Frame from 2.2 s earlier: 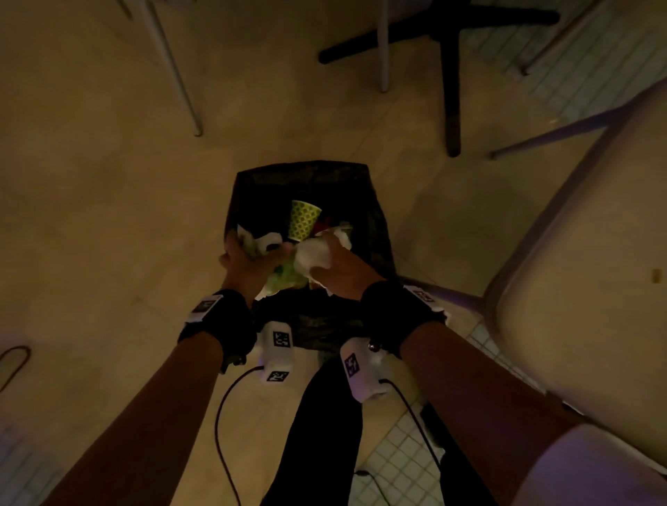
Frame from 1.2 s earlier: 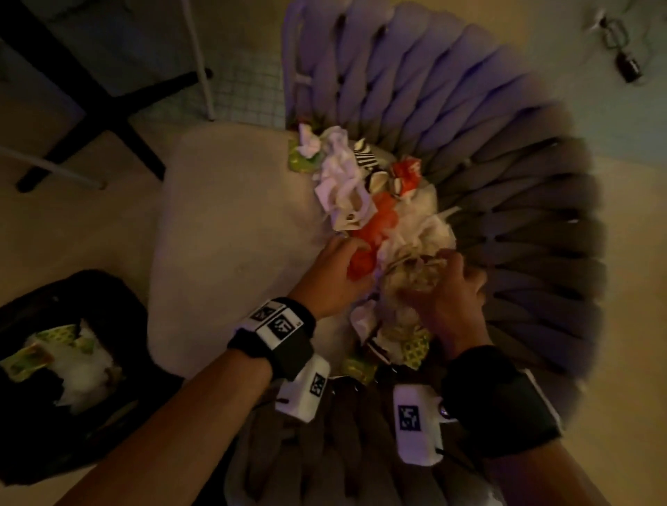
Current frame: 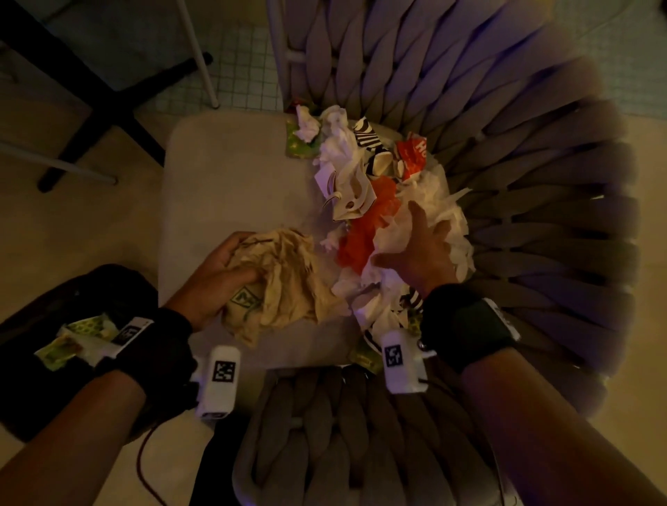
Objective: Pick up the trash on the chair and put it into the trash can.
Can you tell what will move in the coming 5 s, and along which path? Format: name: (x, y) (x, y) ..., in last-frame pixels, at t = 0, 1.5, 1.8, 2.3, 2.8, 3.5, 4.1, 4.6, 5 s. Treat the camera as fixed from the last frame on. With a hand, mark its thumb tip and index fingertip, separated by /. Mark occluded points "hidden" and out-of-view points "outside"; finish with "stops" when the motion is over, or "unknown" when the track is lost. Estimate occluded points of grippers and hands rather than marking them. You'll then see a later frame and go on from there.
crumpled brown paper bag: (279, 282) (225, 290) (172, 300) (52, 407) (88, 352) stops
white paper napkin: (415, 214) (368, 253) (237, 281) (81, 368) (84, 364) (111, 354) stops
crumpled white tissue: (360, 284) (360, 284) (360, 284) hidden hidden (342, 303) (314, 286) (269, 302) (324, 298)
red plastic piece: (367, 226) (367, 226) (367, 226) (367, 226) (367, 226) (367, 226) (367, 226) (347, 265) (359, 271)
left hand: (265, 272)/(268, 244) (202, 281)/(196, 261) (126, 306)/(116, 285) outside (26, 408)/outside (274, 316)/(274, 281) (293, 289)/(304, 259) (273, 305)/(271, 279) (310, 306)/(323, 281)
right hand: (374, 259)/(408, 207) (378, 255)/(380, 252) (252, 263)/(231, 282) (54, 363)/(75, 357) (64, 391)/(78, 353) (334, 323)/(354, 289) (303, 289)/(317, 264) (343, 254)/(345, 240) (352, 215)/(356, 239)

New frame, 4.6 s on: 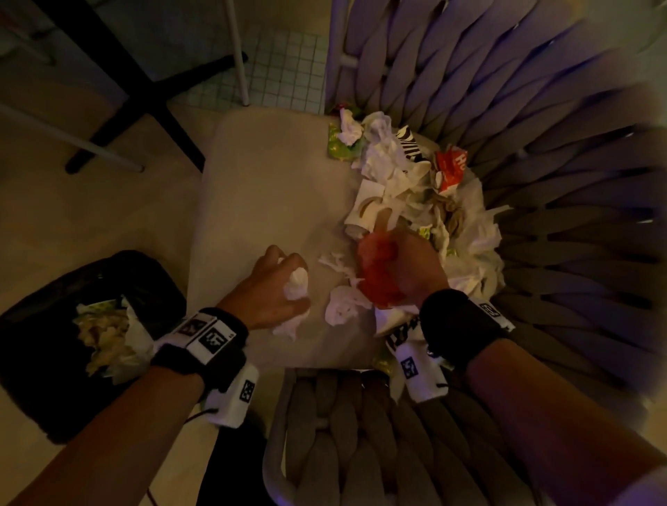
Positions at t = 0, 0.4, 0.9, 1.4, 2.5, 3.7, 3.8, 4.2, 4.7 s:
crumpled white tissue: (294, 299) (346, 301) (281, 306) (183, 321) (93, 361) stops
red plastic piece: (379, 269) (393, 276) (359, 251) (325, 265) (127, 353) stops
crushed white paper cup: (367, 208) (367, 208) (375, 204) (305, 199) (52, 355) hidden hidden hidden hidden
long white tissue: (466, 273) hidden hidden hidden hidden (416, 292) (412, 282) (344, 273) (302, 278)
green patterned paper cup: (413, 244) (413, 244) (413, 244) (413, 244) (413, 244) (413, 244) (413, 244) (416, 242) (399, 251)
left hand: (309, 302)/(306, 276) (339, 307)/(352, 283) (266, 284)/(288, 280) (141, 310)/(153, 299) (51, 390)/(29, 358) (399, 278)/(397, 287) (407, 266)/(402, 265) (356, 260)/(373, 249) (310, 244)/(304, 261)
right hand: (378, 257)/(380, 244) (396, 219)/(396, 243) (349, 248)/(353, 223) (285, 257)/(282, 226) (69, 371)/(83, 337) (453, 274)/(445, 279) (451, 267)/(446, 271) (402, 263)/(404, 268) (369, 308)/(380, 284)

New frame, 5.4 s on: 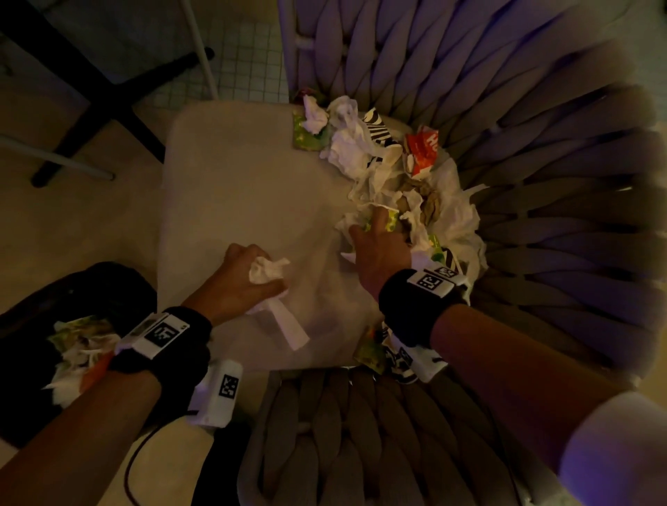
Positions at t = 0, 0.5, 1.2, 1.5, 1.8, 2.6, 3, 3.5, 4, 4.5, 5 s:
long white tissue: (273, 292) (250, 286) (50, 397) (37, 400) (44, 368) stops
green patterned paper cup: (386, 221) (349, 258) (79, 383) (93, 385) (84, 367) (89, 363) stops
small white tissue: hidden hidden hidden hidden hidden (363, 233) (338, 243) (314, 268) (336, 240) (305, 234) (221, 255)
brown napkin with scraps: (422, 201) (422, 201) (422, 201) (422, 201) (422, 201) (422, 201) (422, 201) (419, 204) (369, 209) (331, 242) (252, 263)
left hand: (284, 280)/(271, 263) (222, 267)/(226, 269) outside outside (21, 403)/outside (292, 262)/(285, 219) (355, 285)/(348, 221) (307, 247)/(319, 248) (363, 265)/(349, 202) (312, 249)/(320, 244) (233, 258)/(227, 253)
right hand: (347, 251)/(357, 231) (322, 249)/(350, 232) outside/(40, 349) (28, 408)/(75, 356) (32, 402)/(68, 350) (361, 276)/(372, 249) (333, 262)/(340, 253) (386, 243)/(411, 220) (370, 242)/(371, 227) (328, 258)/(338, 225) (240, 276)/(240, 251)

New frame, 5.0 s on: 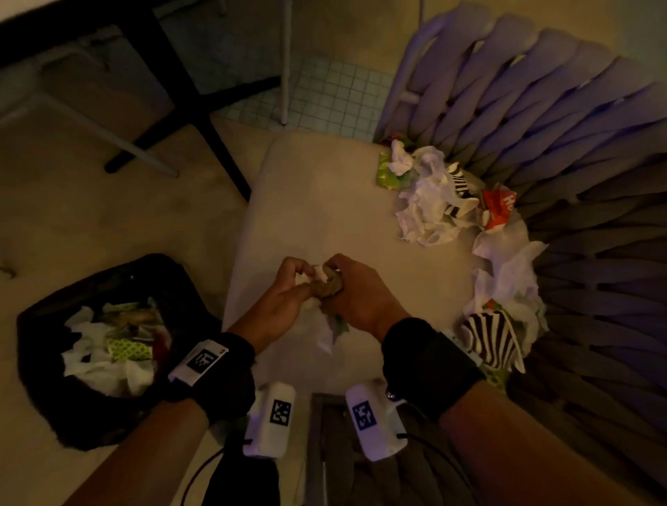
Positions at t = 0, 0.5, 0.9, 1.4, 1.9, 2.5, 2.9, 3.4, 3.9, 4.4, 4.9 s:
small white tissue: (313, 276) (38, 373) (31, 385) (29, 358) hidden hidden hidden hidden hidden hidden hidden
brown napkin with scraps: (329, 287) (135, 341) (128, 359) (130, 339) stops
large crumpled white tissue: (427, 200) (427, 200) (427, 200) (427, 200) (421, 193) (359, 285) (326, 288) (303, 293) (235, 299) (85, 393) (104, 333)
zebra-striped paper cup: (460, 186) (460, 186) (460, 186) (460, 186) (460, 186) (460, 186) (436, 184) (420, 199) (310, 240) (97, 361) hidden
left hand: (318, 280)/(314, 275) (54, 372)/(60, 369) (63, 385)/(52, 364) (79, 373)/(67, 342) (302, 263)/(291, 224) (385, 238)/(391, 233) (353, 250)/(340, 264) (303, 258)/(313, 260) (233, 284)/(240, 285) (47, 378)/(38, 374) (42, 372)/(4, 362)
right hand: (323, 298)/(322, 275) (119, 351)/(121, 330) (95, 377)/(107, 339) (125, 364)/(138, 337) (412, 233)/(433, 185) (366, 274)/(365, 254) (409, 213)/(436, 164) (402, 204)/(415, 194) (292, 240)/(283, 228) (63, 354)/(106, 327) (60, 327)/(126, 306)

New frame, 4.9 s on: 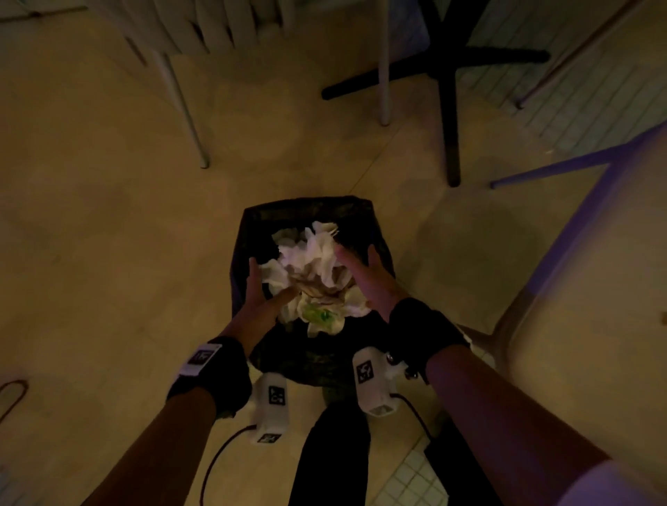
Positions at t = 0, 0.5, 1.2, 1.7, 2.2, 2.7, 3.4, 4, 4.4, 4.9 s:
small green candy wrapper: hidden hidden outside outside outside outside (299, 294) (320, 308) hidden hidden
green packet with tissue scrap: outside outside outside outside outside outside (351, 292) (334, 260) (334, 260) hidden
left hand: (297, 282)/(251, 252) (577, 281)/(532, 216) outside outside outside outside (291, 305)/(290, 283) (332, 318)/(332, 288) outside outside
right hand: (338, 244)/(370, 245) outside outside outside outside outside (372, 312)/(372, 282) (381, 305)/(382, 286) outside outside

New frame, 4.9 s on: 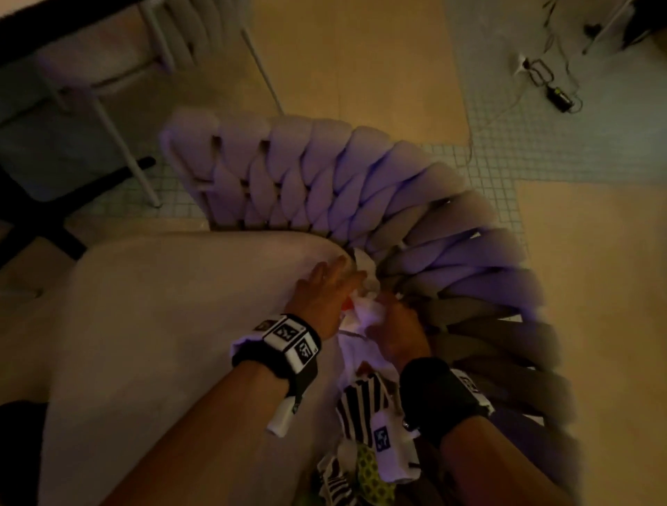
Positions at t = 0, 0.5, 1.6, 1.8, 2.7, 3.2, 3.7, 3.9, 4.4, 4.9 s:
red snack wrapper: (347, 305) (291, 290) outside outside hidden hidden hidden hidden hidden hidden
large white paper napkin: (364, 313) (366, 309) outside outside outside stops
white tissue scrap: hidden (331, 354) (331, 354) (331, 354) (331, 354) (331, 354) (320, 361) (313, 353) hidden hidden
zebra-striped paper cup: (363, 405) (363, 405) (363, 405) (363, 405) (363, 405) (363, 405) (363, 405) (363, 405) (348, 390) (109, 386)
white tissue with colourful wrapper: hidden hidden hidden hidden (238, 420) (353, 355) (377, 348) (373, 368) (360, 356) (263, 355)
left hand: (342, 311)/(363, 270) (301, 306)/(294, 276) outside outside outside (282, 367)/(307, 330) (307, 351)/(315, 341) (295, 355)/(311, 342) (343, 382)/(338, 369) (89, 382)/(105, 374)
right hand: (369, 323)/(373, 299) (365, 320)/(368, 306) outside outside (75, 476)/(66, 446) (361, 363)/(374, 340) (389, 342)/(378, 338) (360, 332)/(370, 350) (356, 363)/(364, 349) (293, 335)/(289, 329)

